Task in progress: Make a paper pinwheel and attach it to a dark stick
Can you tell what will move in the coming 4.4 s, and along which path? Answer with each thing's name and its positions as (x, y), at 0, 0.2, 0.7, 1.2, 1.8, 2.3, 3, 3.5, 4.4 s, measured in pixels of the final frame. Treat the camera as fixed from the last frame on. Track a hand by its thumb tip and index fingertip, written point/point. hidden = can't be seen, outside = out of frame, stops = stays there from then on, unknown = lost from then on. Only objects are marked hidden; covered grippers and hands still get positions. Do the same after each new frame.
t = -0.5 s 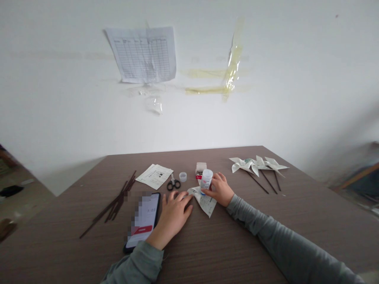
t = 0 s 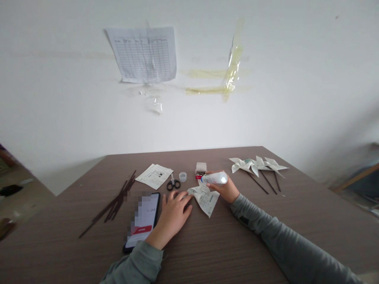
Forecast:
white glue bottle with blue top: (211, 183) (213, 185) (209, 178) (215, 174) (215, 175) (214, 175) (201, 163) (192, 164) (190, 167)

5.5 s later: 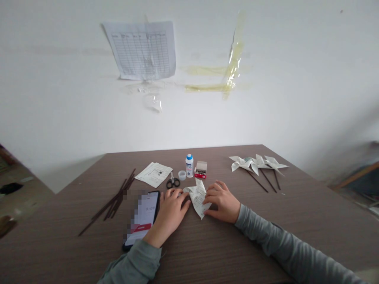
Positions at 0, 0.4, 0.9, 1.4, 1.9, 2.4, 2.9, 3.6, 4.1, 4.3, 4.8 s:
left hand: (185, 200)/(188, 195) (191, 200)/(189, 196) (191, 204)/(189, 196) (190, 206)/(189, 193) (190, 206)/(192, 191) (192, 207)/(197, 195) stops
right hand: (202, 213)/(201, 209) (202, 211)/(201, 207) (212, 205)/(201, 203) (205, 197)/(201, 196) (204, 196)/(200, 198) (203, 197)/(200, 199) (203, 197)/(196, 197) (204, 197)/(197, 198) (204, 197)/(197, 197) stops

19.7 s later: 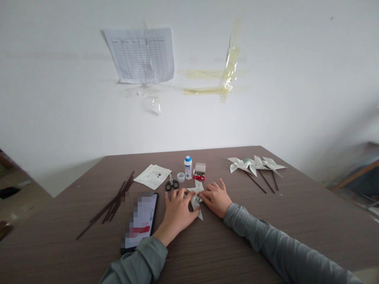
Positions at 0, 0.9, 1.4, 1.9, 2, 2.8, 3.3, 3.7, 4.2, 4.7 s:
left hand: (194, 208)/(196, 195) (194, 207)/(196, 196) (194, 207)/(196, 197) (191, 203)/(195, 194) (189, 200)/(193, 196) (185, 202)/(192, 196) stops
right hand: (201, 195)/(197, 198) (201, 196)/(197, 198) (201, 196)/(198, 201) (205, 196)/(197, 195) (205, 195)/(198, 196) (205, 198)/(198, 195) (207, 176)/(202, 176) (201, 172)/(198, 175) (200, 174)/(196, 177) (201, 171)/(198, 175)

